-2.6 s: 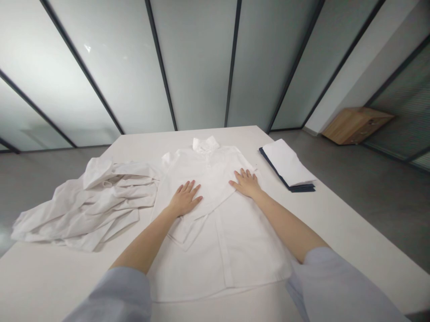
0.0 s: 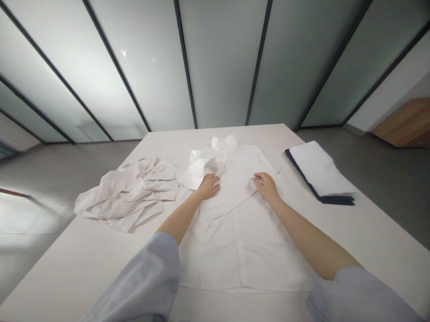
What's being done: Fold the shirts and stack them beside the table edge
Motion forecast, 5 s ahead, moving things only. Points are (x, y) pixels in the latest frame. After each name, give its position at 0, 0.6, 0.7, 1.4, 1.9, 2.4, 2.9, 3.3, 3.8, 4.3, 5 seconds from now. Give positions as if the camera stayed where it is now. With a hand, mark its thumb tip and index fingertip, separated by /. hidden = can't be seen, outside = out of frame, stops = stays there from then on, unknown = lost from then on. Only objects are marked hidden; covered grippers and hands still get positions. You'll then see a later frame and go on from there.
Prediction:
left hand: (219, 186)/(221, 180) (219, 186)/(222, 182) (219, 186)/(222, 181) (214, 182)/(216, 172) (191, 172)/(196, 166) (186, 174)/(190, 170) (191, 169)/(194, 163) (207, 166)/(201, 159) (205, 166)/(200, 160) (214, 180)/(208, 171) (215, 187)/(209, 176)
right hand: (255, 179)/(252, 176) (209, 167)/(202, 163) (213, 162)/(210, 161) (282, 174)/(286, 168) (286, 189)/(283, 186) (287, 199)/(282, 196) (303, 191)/(300, 192) (258, 188)/(258, 179) (259, 192)/(260, 183) (262, 190)/(263, 188) (257, 189)/(259, 178)

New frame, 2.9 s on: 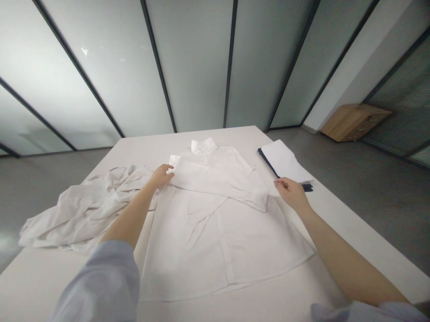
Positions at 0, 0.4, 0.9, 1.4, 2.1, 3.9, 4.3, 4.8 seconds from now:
white collared shirt: (214, 210) (214, 210) (214, 210) (214, 210) (214, 210) (217, 223) stops
left hand: (172, 174)/(174, 169) (188, 170)/(181, 164) (186, 170)/(180, 164) (196, 184)/(190, 175) (198, 190)/(190, 180) unknown
right hand: (274, 184)/(272, 186) (238, 186)/(237, 178) (239, 191)/(239, 181) (241, 188)/(242, 186) (237, 187)/(238, 177) (227, 164)/(223, 163) (226, 163)/(223, 163) (223, 166)/(223, 162)

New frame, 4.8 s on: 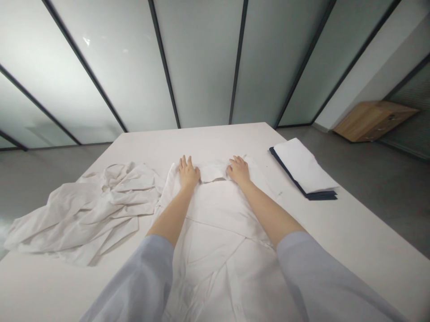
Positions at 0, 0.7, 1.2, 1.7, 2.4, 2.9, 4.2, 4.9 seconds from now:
white collared shirt: (222, 233) (220, 233) (220, 233) (219, 215) (217, 190) (216, 176) stops
left hand: (196, 168)/(189, 158) (204, 170)/(194, 163) (214, 194)/(203, 181) (211, 179)/(202, 168) (210, 191)/(199, 180) (208, 176)/(200, 171) (206, 198)/(205, 193) (205, 197)/(205, 193)
right hand: (230, 166)/(229, 161) (223, 166)/(230, 160) (229, 161)/(231, 157) (228, 189)/(230, 177) (224, 173)/(228, 162) (227, 192)/(229, 182) (235, 191)/(234, 193) (241, 186)/(239, 186)

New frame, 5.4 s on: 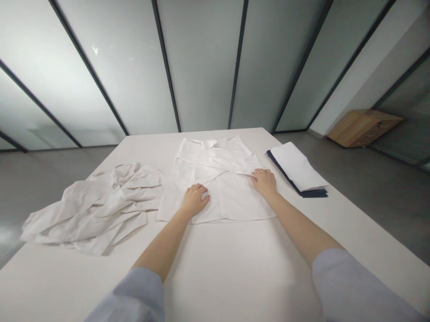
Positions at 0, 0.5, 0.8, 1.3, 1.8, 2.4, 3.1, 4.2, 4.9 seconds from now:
white collared shirt: (218, 177) (218, 177) (218, 177) (218, 176) (218, 176) (217, 174) (219, 174) (230, 196) (220, 181)
left hand: (208, 196)/(207, 192) (207, 194)/(207, 192) (207, 195)/(207, 193) (212, 198)/(212, 193) (225, 216)/(221, 196) (222, 210)/(221, 210) (194, 208)/(206, 201) (150, 192)/(148, 193) (180, 160)/(178, 157)
right hand: (253, 177)/(251, 176) (251, 184)/(247, 182) (252, 189)/(246, 185) (245, 191)/(243, 188) (232, 205)/(231, 194) (232, 211)/(229, 206) (256, 205)/(244, 199) (315, 179)/(307, 180) (257, 158)/(257, 157)

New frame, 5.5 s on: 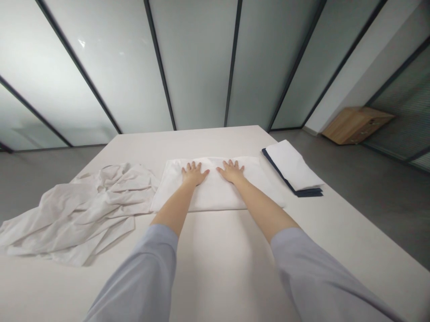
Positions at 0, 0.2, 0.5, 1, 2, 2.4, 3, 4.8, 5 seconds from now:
white collared shirt: (215, 182) (215, 182) (215, 182) (214, 175) (215, 174) (215, 174) (213, 177) (214, 190) (212, 191)
left hand: (207, 170)/(199, 163) (198, 170)/(188, 164) (196, 175)/(191, 168) (213, 184)/(206, 178) (193, 185)/(184, 175) (186, 186)/(175, 177) (204, 209)/(197, 191) (190, 182)/(183, 172) (190, 182)/(177, 167)
right hand: (218, 167)/(223, 162) (230, 166)/(236, 161) (236, 167)/(241, 163) (228, 165)/(226, 164) (232, 183)/(237, 174) (249, 183)/(252, 175) (224, 184)/(226, 177) (238, 176)/(237, 174) (236, 178)/(237, 168)

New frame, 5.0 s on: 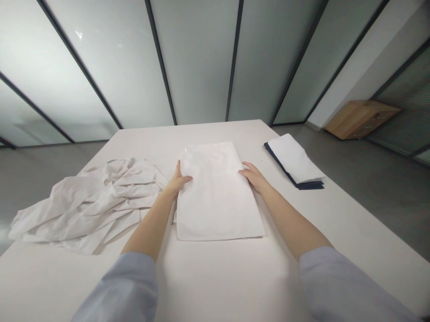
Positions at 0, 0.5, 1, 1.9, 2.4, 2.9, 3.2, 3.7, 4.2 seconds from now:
white collared shirt: (215, 185) (216, 188) (213, 189) (216, 144) (211, 169) (213, 171) stops
left hand: (193, 175)/(180, 161) (192, 178)/(192, 167) (192, 181)/(191, 170) (180, 156)/(186, 145) (185, 189)/(190, 177) (189, 182)/(189, 180) (189, 189)/(193, 181) (188, 188)/(192, 181) (187, 178)/(185, 183)
right hand: (239, 172)/(240, 163) (240, 177)/(235, 166) (240, 180)/(235, 173) (249, 150)/(244, 143) (241, 185)/(233, 178) (242, 189)/(236, 176) (241, 184)/(235, 176) (240, 184)/(237, 177) (243, 179)/(238, 176)

